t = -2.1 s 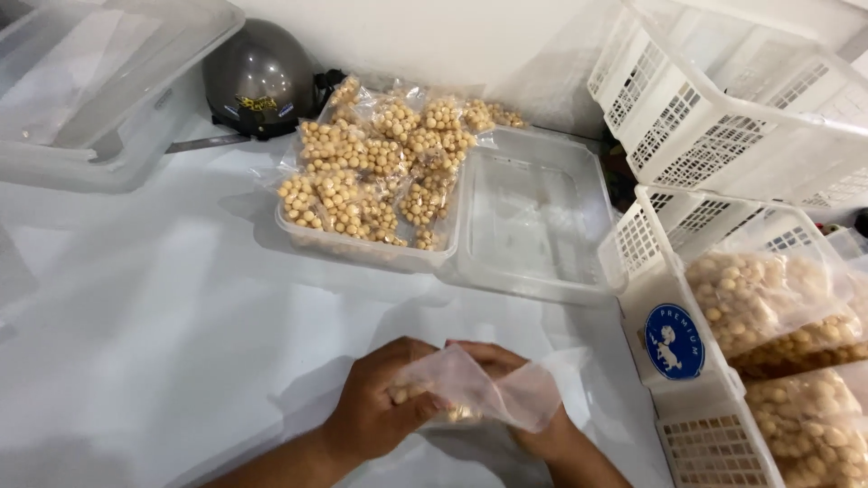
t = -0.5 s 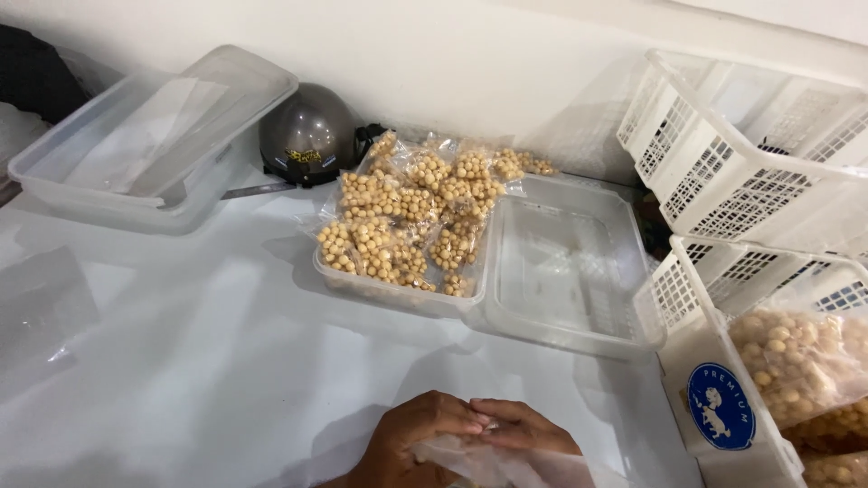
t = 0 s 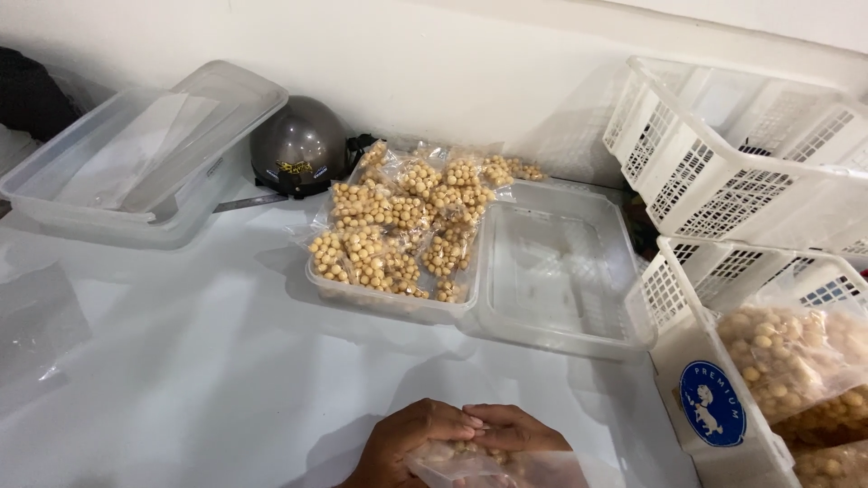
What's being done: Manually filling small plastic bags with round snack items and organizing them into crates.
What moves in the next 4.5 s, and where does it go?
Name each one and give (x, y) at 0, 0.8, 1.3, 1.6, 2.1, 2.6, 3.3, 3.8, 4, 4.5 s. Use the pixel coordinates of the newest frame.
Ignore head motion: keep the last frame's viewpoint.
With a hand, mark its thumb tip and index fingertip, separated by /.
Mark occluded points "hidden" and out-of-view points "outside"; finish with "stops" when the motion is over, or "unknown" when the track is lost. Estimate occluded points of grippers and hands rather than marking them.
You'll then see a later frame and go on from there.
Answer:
large clear plastic bag of snack packets: (477, 465) (485, 457) (485, 459) (481, 455) (477, 433) (478, 417) (473, 405) (463, 410) (466, 398) (467, 398)
small packet of round snacks: (328, 255) (328, 255) (328, 255) (328, 255) (328, 255) (328, 255) (328, 255) (328, 255) (328, 255) (350, 240)
left hand: (460, 487)/(473, 432) (475, 476)/(473, 410) (461, 465)/(478, 422) (468, 479)/(465, 380) (433, 450)/(450, 387) (351, 376)/(369, 348) (437, 442)/(414, 354) (505, 394)/(486, 386) (415, 279)/(403, 239) (368, 258)/(360, 235)
right hand: (475, 437)/(459, 429) (504, 456)/(473, 411) (492, 453)/(467, 423) (503, 459)/(470, 405) outside/(455, 408) (465, 480)/(460, 403) (467, 468)/(465, 393) (466, 459)/(463, 396) stops

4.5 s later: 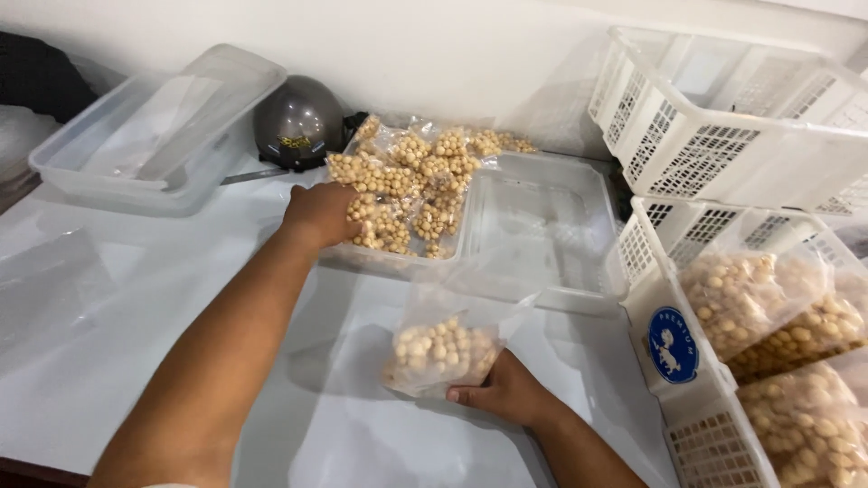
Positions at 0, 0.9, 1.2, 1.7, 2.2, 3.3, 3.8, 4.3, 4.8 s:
large clear plastic bag of snack packets: (445, 346) (441, 354) (439, 349) (437, 356) (430, 360) (419, 375) (446, 326) (456, 299) (403, 274)
small packet of round snacks: (345, 211) (490, 315) (495, 297) (484, 338) (480, 356) hidden (481, 326) (493, 320) (446, 309)
left hand: (360, 226)/(353, 206) (433, 279)/(442, 295) (475, 288)/(481, 275) (471, 294)/(475, 307) (478, 338)/(454, 332) (461, 333)/(440, 355) (369, 301)/(368, 277) (417, 330)/(446, 300) (340, 296)/(378, 270)
right hand: (447, 395)/(437, 347) (444, 395)/(431, 350) (437, 395)/(435, 348) (440, 402)/(436, 359) (433, 405)/(431, 352) (420, 407)/(421, 368) (436, 374)/(443, 342) (406, 354)/(440, 311) (492, 403)/(526, 303)

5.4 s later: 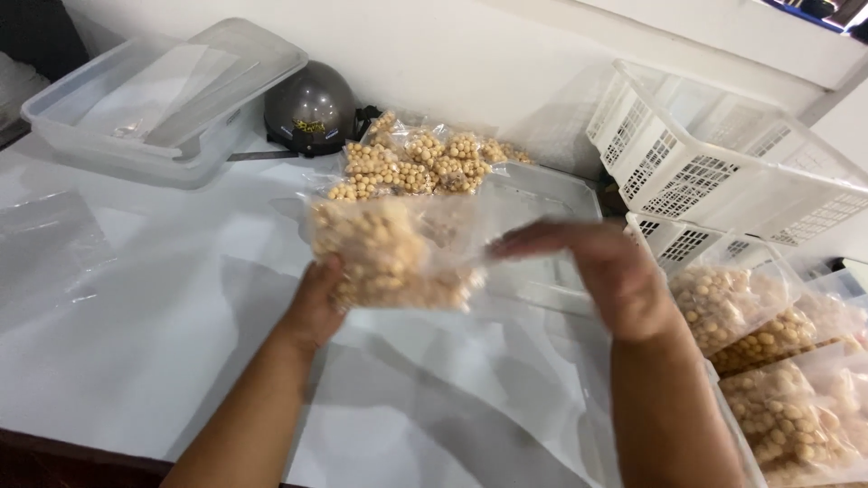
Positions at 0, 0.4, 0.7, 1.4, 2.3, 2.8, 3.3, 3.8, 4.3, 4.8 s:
large clear plastic bag of snack packets: (393, 251) (321, 192) (329, 196) (366, 209) (391, 235) (398, 235) (377, 215) (379, 218) stops
small packet of round snacks: hidden hidden hidden (486, 196) (415, 241) (423, 258) hidden hidden hidden hidden
left hand: (342, 260)/(371, 255) (246, 217)/(297, 210) (255, 214)/(304, 209) (288, 227)/(327, 219) (322, 234)/(362, 229) (329, 251)/(356, 246) (305, 230)/(344, 223) (305, 229)/(347, 222) (301, 224)/(344, 218) (303, 231)/(343, 224)
right hand: (633, 280)/(514, 254) (433, 234)/(427, 230) (441, 240)/(430, 241) (519, 191)/(510, 201) (451, 213)/(432, 217) (449, 258)/(412, 238) (499, 141)/(485, 142) (444, 179)/(432, 171) (473, 224)/(467, 210) (437, 207)/(439, 187)

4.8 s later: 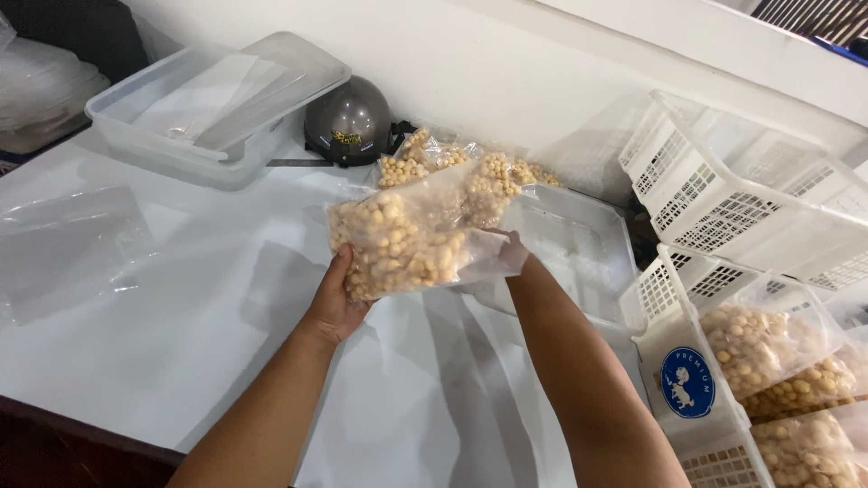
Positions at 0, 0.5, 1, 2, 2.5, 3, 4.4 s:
large clear plastic bag of snack packets: (410, 237) (413, 234) (429, 263) (444, 292) (443, 291) (418, 256) (407, 231)
small packet of round snacks: hidden (503, 216) (567, 255) (477, 300) hidden hidden hidden
left hand: (342, 241)/(378, 237) (340, 243)/(373, 239) (366, 263)/(394, 260) (395, 270)/(413, 267) (391, 267)/(414, 265) (351, 247)/(388, 241) (335, 234)/(373, 231)
right hand: (471, 228)/(473, 208) (516, 217)/(526, 199) (564, 263)/(574, 258) (508, 312)/(480, 303) (511, 327)/(488, 294) (600, 257)/(584, 250) (530, 199)/(517, 193)

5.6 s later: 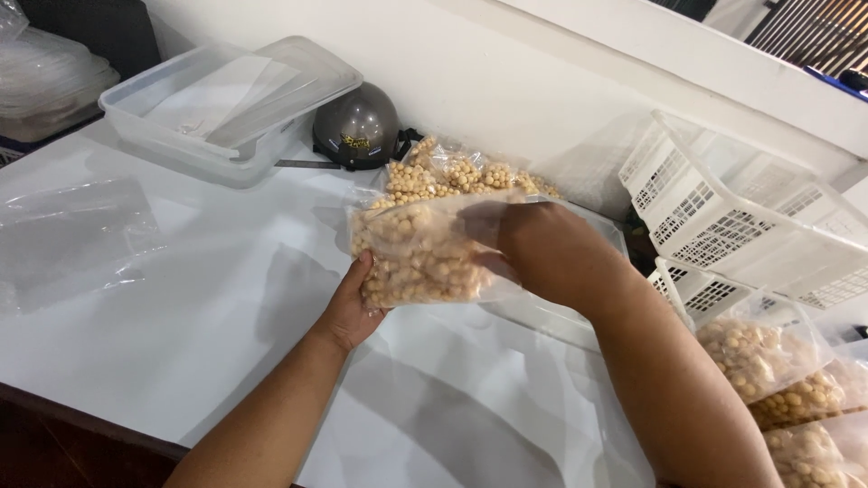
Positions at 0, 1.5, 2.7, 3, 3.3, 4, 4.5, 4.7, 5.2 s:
large clear plastic bag of snack packets: (427, 252) (418, 235) (378, 203) (379, 206) (385, 216) (430, 277) (444, 299) (448, 306) (499, 370)
small packet of round snacks: hidden hidden hidden (441, 241) (452, 283) (537, 291) (497, 299) hidden hidden
left hand: (365, 245)/(400, 243) (349, 240)/(388, 233) (305, 219)/(348, 215) (308, 222)/(349, 217) (320, 227)/(360, 225) (371, 267)/(399, 259) (388, 281)/(419, 272) (394, 284)/(422, 279) (437, 371)/(452, 351)
right hand: (476, 258)/(470, 230) (506, 250)/(470, 229) (414, 243)/(420, 235) (432, 224)/(435, 220) (456, 286)/(463, 270) (550, 299)/(560, 286) (526, 306)/(503, 282) (553, 325)/(574, 350) (559, 358)/(526, 342)

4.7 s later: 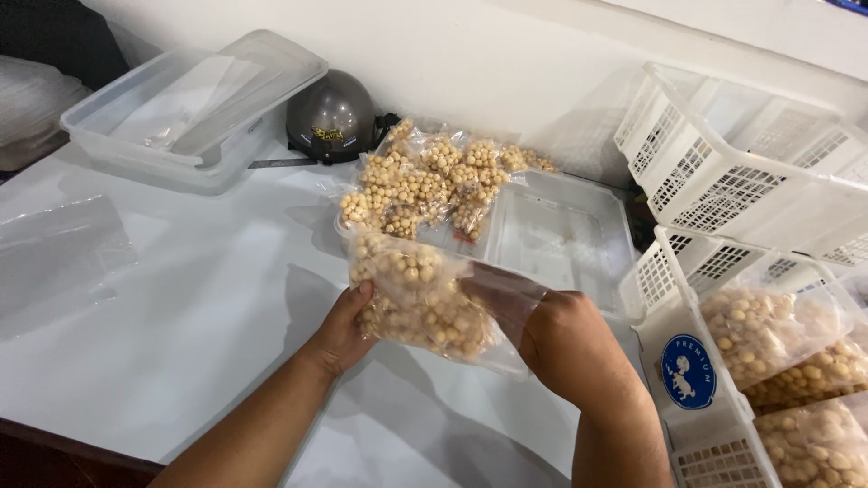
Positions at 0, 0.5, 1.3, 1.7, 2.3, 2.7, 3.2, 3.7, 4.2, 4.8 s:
large clear plastic bag of snack packets: (431, 301) (481, 368) (466, 389) (445, 383) (445, 380) (435, 374) (461, 334) (471, 335) (484, 329) (493, 336)
small packet of round snacks: (380, 314) (380, 314) (380, 314) (380, 314) (380, 314) (380, 314) (380, 314) (380, 314) (378, 320) (520, 301)
left hand: (370, 284)/(404, 275) (418, 372)/(439, 348) (440, 324)/(473, 308) (428, 309)/(442, 320) (419, 304)/(433, 319) (408, 294)/(423, 309) (396, 295)/(413, 302) (376, 279)/(382, 254) (371, 331)/(380, 301) (472, 296)/(465, 304)
right hand: (534, 316)/(557, 342) (538, 354)/(501, 339) (475, 348)/(447, 354) (455, 352)/(443, 350) (445, 356)/(472, 365) (438, 340)/(439, 350) (525, 367)/(560, 270) (461, 397)/(459, 360) (471, 395)/(467, 357) (471, 394)/(469, 346)

